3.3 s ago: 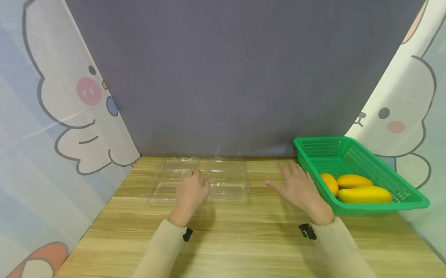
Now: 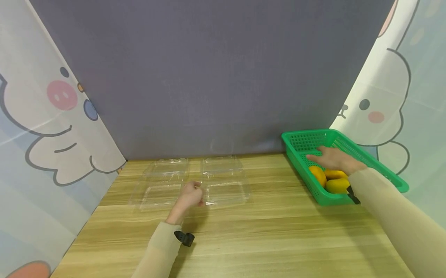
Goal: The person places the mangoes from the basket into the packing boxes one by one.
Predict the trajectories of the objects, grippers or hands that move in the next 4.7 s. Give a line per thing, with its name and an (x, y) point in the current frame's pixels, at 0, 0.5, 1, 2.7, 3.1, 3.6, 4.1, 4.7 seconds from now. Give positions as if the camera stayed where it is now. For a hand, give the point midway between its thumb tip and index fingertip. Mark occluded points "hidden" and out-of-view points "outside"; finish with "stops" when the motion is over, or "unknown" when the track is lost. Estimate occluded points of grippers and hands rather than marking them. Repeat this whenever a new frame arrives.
large yellow mango: (341, 185) (341, 185) (341, 185) hidden (340, 179) (344, 173) (342, 169) (334, 161)
right hand: (317, 153) (320, 159) (331, 167) unknown

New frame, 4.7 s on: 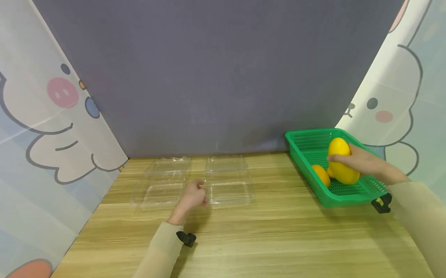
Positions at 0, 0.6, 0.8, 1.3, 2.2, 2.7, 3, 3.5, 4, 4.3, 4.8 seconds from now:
large yellow mango: (343, 161) (330, 154) (324, 152) (308, 151) (286, 160) (277, 160) (271, 162) (263, 168) (258, 171) (254, 173) (247, 173)
right hand: (338, 157) (327, 150) (321, 150) (305, 150) (282, 162) (272, 161) (266, 162) (258, 167) (253, 172) (248, 175) (241, 176)

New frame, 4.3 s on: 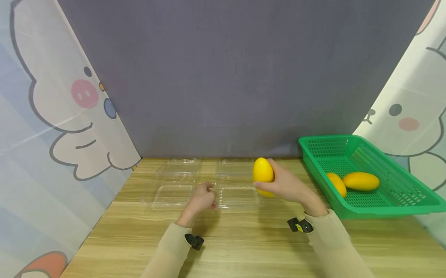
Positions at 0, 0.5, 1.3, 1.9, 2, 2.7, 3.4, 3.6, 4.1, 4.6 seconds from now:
large yellow mango: (264, 178) (257, 178) (245, 179) (238, 185) (237, 185) (233, 189) (231, 188) (231, 190) (231, 191) (231, 194)
right hand: (258, 179) (250, 181) (239, 183) (233, 190) (232, 191) (229, 196) (227, 193) stops

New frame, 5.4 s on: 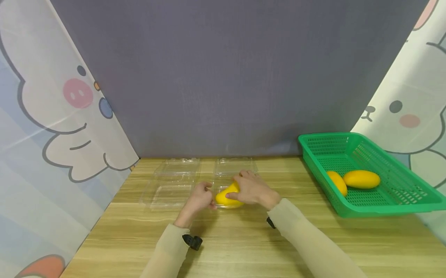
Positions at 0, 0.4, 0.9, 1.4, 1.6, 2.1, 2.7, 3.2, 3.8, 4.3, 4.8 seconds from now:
right hand: (229, 190) (234, 182) (244, 173) (251, 172) (252, 174) (254, 175) (255, 176) (257, 176) (258, 174) (258, 172) (259, 164)

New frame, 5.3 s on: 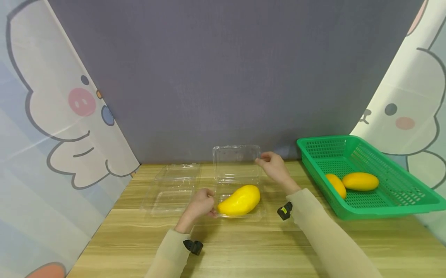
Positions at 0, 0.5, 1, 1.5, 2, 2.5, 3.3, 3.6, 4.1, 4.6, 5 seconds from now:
right hand: (260, 158) (263, 154) (264, 166) (264, 180) (266, 192) (265, 200) (265, 202) (265, 203) (266, 210) (265, 214) (265, 214)

